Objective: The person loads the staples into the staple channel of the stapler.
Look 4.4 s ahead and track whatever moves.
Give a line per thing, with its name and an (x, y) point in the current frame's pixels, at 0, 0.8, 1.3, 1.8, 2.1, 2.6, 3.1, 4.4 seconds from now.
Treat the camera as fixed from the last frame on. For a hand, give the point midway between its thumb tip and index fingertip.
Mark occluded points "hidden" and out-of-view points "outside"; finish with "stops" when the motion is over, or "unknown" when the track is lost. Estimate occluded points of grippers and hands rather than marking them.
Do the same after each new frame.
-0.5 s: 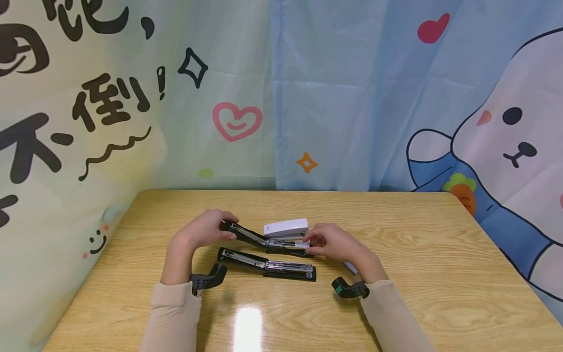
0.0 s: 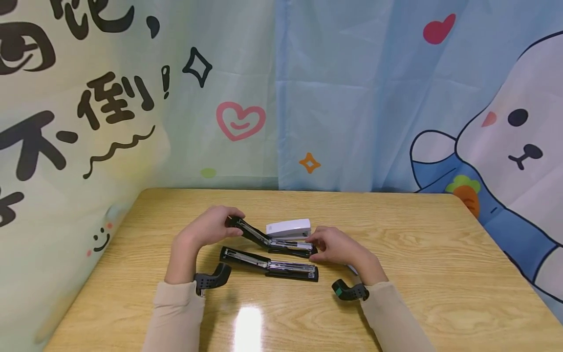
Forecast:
rounded black stapler: (272, 243) (278, 243) (285, 243) (295, 242) (295, 243) (296, 244) (295, 245) (289, 244)
left hand: (252, 224) (270, 219) (290, 221) (311, 235) (312, 238) (313, 240) (313, 239) (282, 221)

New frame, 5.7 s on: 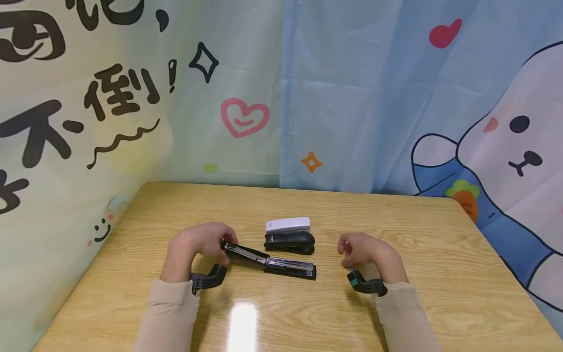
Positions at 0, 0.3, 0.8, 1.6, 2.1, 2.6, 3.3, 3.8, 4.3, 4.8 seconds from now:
silver staple strip: hidden hidden hidden (335, 256) (332, 253) (335, 252) (337, 253) (332, 250) (328, 249) (317, 248)
right hand: (346, 257) (345, 256) (339, 251) (338, 247) (337, 245) (343, 246) (341, 251) (338, 250) (335, 249) (324, 249)

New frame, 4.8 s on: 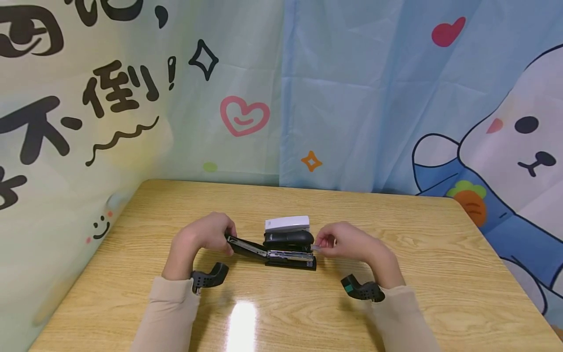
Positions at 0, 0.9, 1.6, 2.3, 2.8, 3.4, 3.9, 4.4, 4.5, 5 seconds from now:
silver staple strip: (317, 247) (299, 255) stops
right hand: (323, 249) (306, 254) (305, 253) (305, 256) (306, 257) (305, 258) (306, 259) (310, 262) (310, 263) (305, 261)

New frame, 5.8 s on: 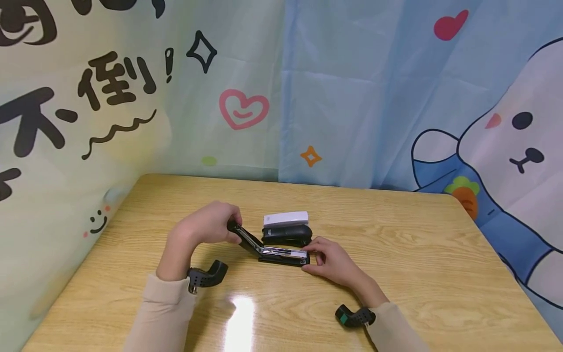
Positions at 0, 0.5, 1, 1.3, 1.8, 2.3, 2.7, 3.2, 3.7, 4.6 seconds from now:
black stapler with metal trim: (266, 251) (271, 251) (274, 251) (277, 251) (281, 251) (284, 253) (287, 255) (288, 256) stops
left hand: (249, 233) (260, 232) (270, 233) (275, 235) (283, 238) (297, 246) (302, 250) (303, 252) stops

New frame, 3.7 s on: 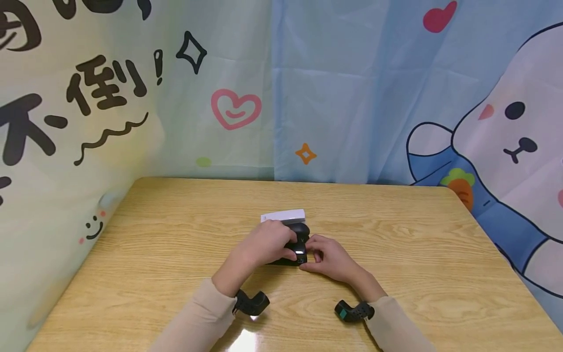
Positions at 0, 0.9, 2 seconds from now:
left hand: (301, 251) (304, 250) (300, 206)
right hand: (306, 258) (307, 258) (322, 235)

